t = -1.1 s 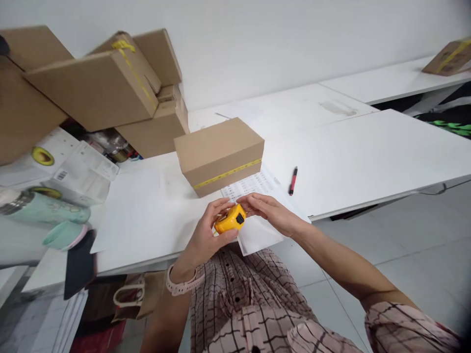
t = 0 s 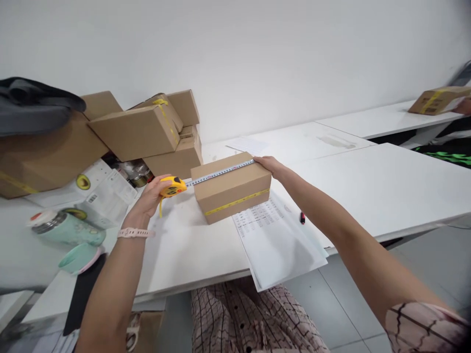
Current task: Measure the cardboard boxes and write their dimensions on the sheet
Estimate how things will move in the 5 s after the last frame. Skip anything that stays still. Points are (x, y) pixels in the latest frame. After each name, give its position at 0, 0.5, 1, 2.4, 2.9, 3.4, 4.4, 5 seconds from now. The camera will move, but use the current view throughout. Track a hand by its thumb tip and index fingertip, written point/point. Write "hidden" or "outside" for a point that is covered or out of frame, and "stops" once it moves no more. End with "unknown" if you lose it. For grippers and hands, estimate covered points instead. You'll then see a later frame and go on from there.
yellow tape measure: (173, 186) (180, 183) (257, 251) (195, 202) (242, 237) (247, 240) (244, 215) (254, 243)
cardboard box with yellow tape: (231, 186) (231, 186) (231, 186) (233, 183) (229, 175) stops
left hand: (174, 182)/(174, 178) (183, 176)/(184, 175) (258, 243)/(256, 222) (200, 198)/(193, 192) (244, 238)/(243, 216) (251, 242)/(251, 225) (249, 213)/(244, 195) (260, 254)/(250, 224)

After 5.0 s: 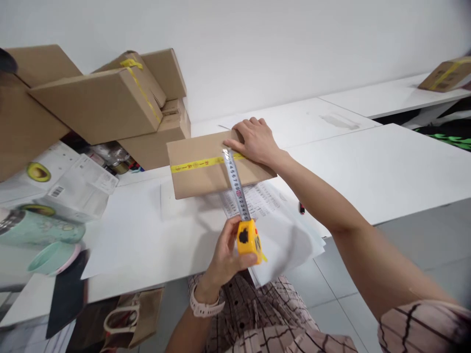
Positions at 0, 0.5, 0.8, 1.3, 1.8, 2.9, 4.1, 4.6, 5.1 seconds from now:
yellow tape measure: (249, 241) (259, 264) (259, 263) (258, 280) (210, 251) (204, 167) stops
red and black pen: (302, 208) (302, 208) (302, 208) (302, 202) (303, 199) (260, 222) (266, 217) stops
cardboard box with yellow tape: (219, 164) (225, 177) (225, 171) stops
left hand: (256, 256)/(245, 219) (268, 289)/(260, 246) (270, 287)/(261, 246) (267, 305)/(262, 254) (224, 266)/(195, 225) (252, 258)/(258, 239) (250, 250)/(255, 239) stops
right hand: (225, 139)/(232, 132) (247, 178)/(246, 158) (286, 154)/(260, 157) (286, 196)/(276, 199) (302, 184)/(305, 182) (237, 224)/(243, 220) (247, 222)/(254, 225) stops

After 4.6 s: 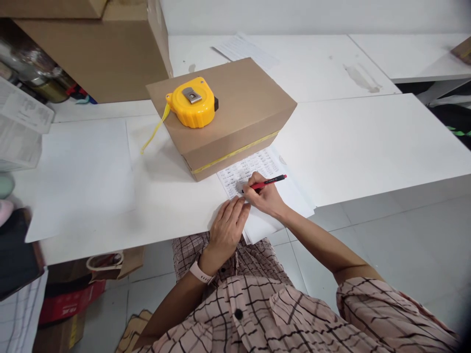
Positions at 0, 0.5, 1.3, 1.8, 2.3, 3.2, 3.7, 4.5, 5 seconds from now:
yellow tape measure: (194, 103) (194, 103) (194, 103) (194, 103) (194, 103) (194, 103) (192, 102) (153, 112) (81, 141)
red and black pen: (266, 182) (265, 182) (265, 182) (265, 181) (267, 181) (306, 171) stops
left hand: (240, 216)/(248, 205) (240, 216)/(248, 205) (240, 217)/(248, 205) (240, 216)/(248, 205) (239, 216)/(248, 205) (222, 231)/(241, 217) (213, 125)/(185, 70) (135, 70)/(142, 83) (68, 112)/(84, 121)
right hand: (244, 188)/(251, 192) (244, 188)/(251, 192) (245, 188)/(251, 191) (245, 188)/(253, 190) (245, 187)/(253, 190) (317, 165)/(306, 150) (317, 163)/(309, 152) (294, 13)/(306, 25) (263, 86)/(265, 87)

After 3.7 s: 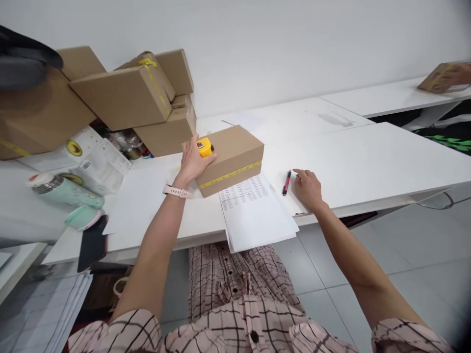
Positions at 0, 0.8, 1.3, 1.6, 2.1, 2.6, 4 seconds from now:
yellow tape measure: (204, 147) (185, 151) (155, 166) (165, 158) (167, 165) (240, 193) (172, 164)
cardboard box with yellow tape: (225, 159) (225, 159) (225, 159) (225, 159) (225, 159) (225, 159) (217, 149)
left hand: (214, 156)/(201, 135) (181, 137)/(182, 142) (155, 154)/(156, 160) (165, 147)/(167, 154) (168, 153)/(173, 156) (237, 173)/(243, 176) (174, 156)/(171, 155)
right hand: (300, 179)/(292, 172) (242, 110)/(246, 113) (243, 136)/(245, 136) (245, 143)/(242, 140) (242, 123)/(248, 129) (208, 127)/(216, 130) (238, 116)/(239, 123)

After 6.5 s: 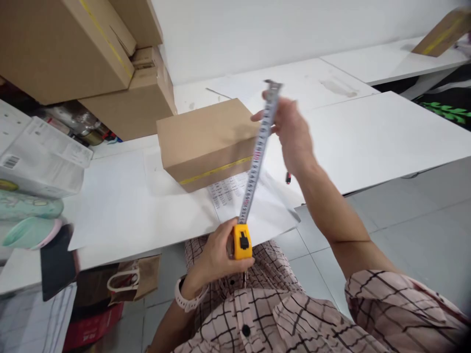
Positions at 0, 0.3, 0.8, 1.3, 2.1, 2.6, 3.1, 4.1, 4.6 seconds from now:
yellow tape measure: (241, 242) (235, 247) (173, 182) (185, 130) stops
red and black pen: (288, 176) (288, 176) (289, 169) (306, 167) (251, 194) (253, 193) (252, 193) (251, 190) (250, 190)
left hand: (252, 258)/(243, 222) (247, 265)/(225, 220) (197, 205)/(144, 165) (197, 153)/(186, 132) (226, 225)/(235, 213) stops
right hand: (277, 108)/(252, 105) (283, 168)/(275, 181) (286, 161)/(293, 165) (301, 162)/(296, 158) (227, 192)/(233, 193) (230, 195)/(239, 200) stops

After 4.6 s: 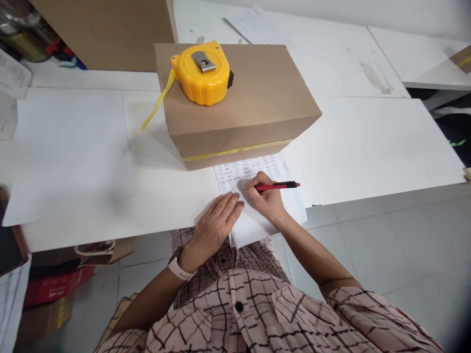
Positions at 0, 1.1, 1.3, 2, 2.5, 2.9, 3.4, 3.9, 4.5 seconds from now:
yellow tape measure: (204, 74) (204, 74) (204, 74) (204, 74) (204, 74) (209, 58) (306, 134) (87, 87) (81, 89)
red and black pen: (274, 185) (273, 186) (273, 186) (324, 174) (333, 177) stops
left hand: (232, 214)/(241, 203) (236, 215)/(241, 203) (236, 214)/(242, 203) (232, 214)/(243, 203) (235, 131)/(242, 83) (246, 84)/(217, 37) (341, 163)/(327, 76) (119, 78)/(107, 48) (95, 65)/(113, 69)
right hand: (246, 185)/(255, 191) (247, 184)/(257, 190) (247, 184)/(257, 191) (313, 161)/(310, 157) (326, 158)/(317, 145) (337, 156)/(330, 146) outside/(358, 121) (353, 13)/(363, 32) (285, 63)/(291, 68)

